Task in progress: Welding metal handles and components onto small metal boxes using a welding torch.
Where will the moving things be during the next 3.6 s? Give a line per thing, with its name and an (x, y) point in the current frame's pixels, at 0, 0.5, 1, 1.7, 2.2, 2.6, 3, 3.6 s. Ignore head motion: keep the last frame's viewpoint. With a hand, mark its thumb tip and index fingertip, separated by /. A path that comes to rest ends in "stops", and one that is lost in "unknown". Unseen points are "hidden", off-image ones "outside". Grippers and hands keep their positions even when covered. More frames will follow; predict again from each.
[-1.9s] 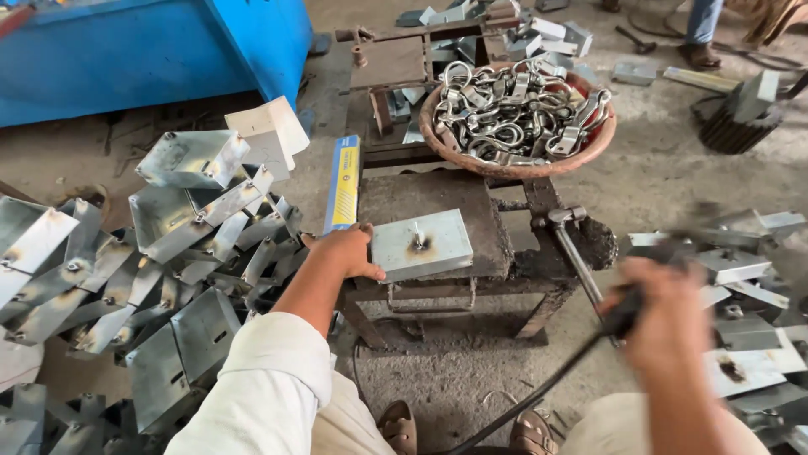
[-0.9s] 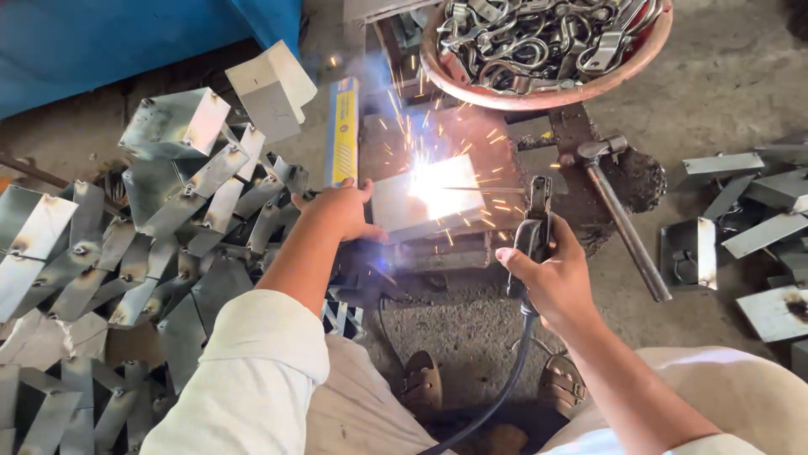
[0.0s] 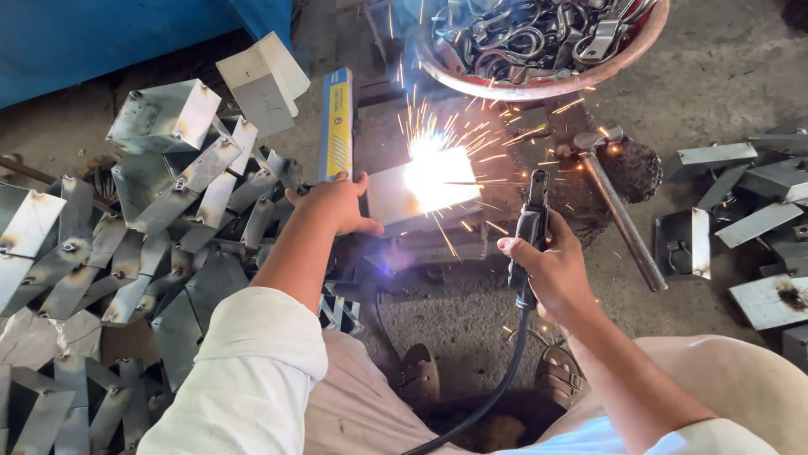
black welding electrode holder with cable: (529, 231) (554, 221) (434, 313) (390, 297) (387, 295) (388, 295) (462, 281) (490, 294)
left hand: (382, 237)/(363, 171) (381, 243)/(359, 173) (498, 383)/(491, 345) (484, 392)/(497, 372) (483, 399)/(492, 370) (489, 401)/(489, 370) (485, 397)/(477, 365) (486, 400)/(484, 354)
right hand: (504, 243)/(521, 226) (535, 218)/(553, 205) (447, 329)/(446, 283) (391, 321)/(382, 280) (393, 320)/(384, 280) (391, 320)/(382, 279) (446, 305)/(469, 254) (453, 315)/(482, 294)

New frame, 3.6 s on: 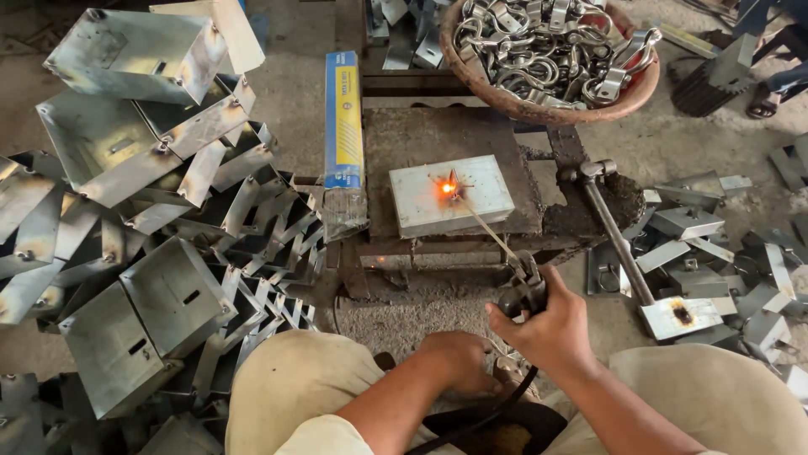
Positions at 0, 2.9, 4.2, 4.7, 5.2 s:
galvanized metal box with weld mark: (449, 196) (616, 255) hidden hidden (726, 282)
black welding electrode holder with cable: (523, 291) outside hidden hidden hidden
galvanized metal box with slot: (114, 350) (114, 350) (114, 350) (140, 335) (470, 233)
left hand: (499, 395)/(484, 351) (651, 265)/(684, 206) (138, 399)/(113, 390) (97, 332)/(105, 331) (479, 295)/(472, 289)
right hand: (490, 309)/(521, 290) outside unknown

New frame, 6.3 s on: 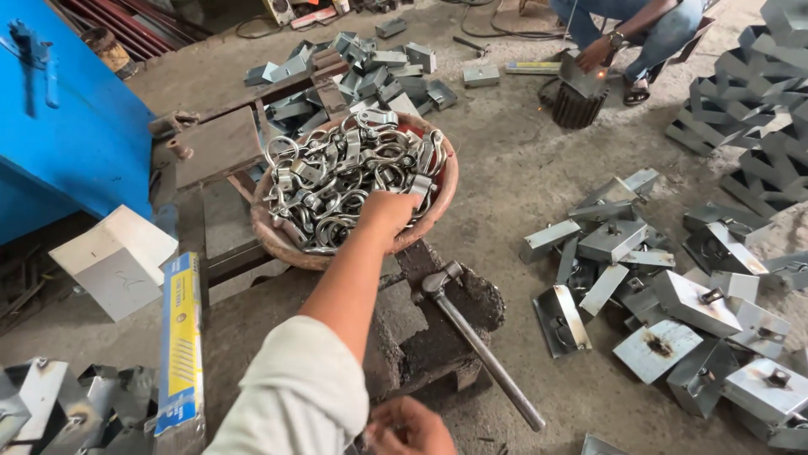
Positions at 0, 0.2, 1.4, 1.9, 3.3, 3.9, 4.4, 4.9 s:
black welding electrode holder with cable: hidden hidden hidden hidden hidden hidden (546, 297) (358, 382)
galvanized metal box with slot: (335, 434) (339, 432) (339, 432) (339, 432) (301, 346) (305, 339) (293, 339) (295, 343)
shiny metal loop handle with bracket: (424, 181) (412, 201) (243, 437) (277, 453) (251, 369) (256, 354) (243, 351) (250, 351)
steel ball-peen hammer: (477, 341) (477, 341) (477, 341) (451, 338) (405, 366) stops
left hand: (417, 201)/(410, 211) (397, 219)/(394, 231) (221, 406)/(236, 400) (270, 424)/(278, 415) (258, 373)/(247, 356) (247, 353)/(247, 339) (236, 352)/(235, 340) (243, 351)/(238, 346)
right hand: (377, 433)/(378, 422) (394, 390)/(391, 391) (449, 373)/(477, 338) (472, 377)/(486, 352) (605, 365)/(611, 337) unknown

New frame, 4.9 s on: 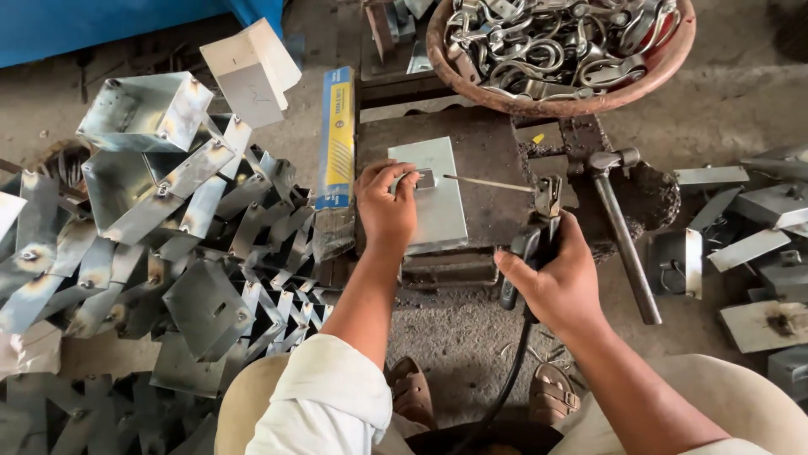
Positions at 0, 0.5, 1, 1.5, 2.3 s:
black welding electrode holder with cable: (535, 240) (530, 240) (530, 241) (526, 242) (623, 278)
right hand: (499, 255)/(529, 228) (495, 254)/(521, 229) (497, 253)/(524, 233) (493, 254)/(517, 230) (632, 241)/(627, 221)

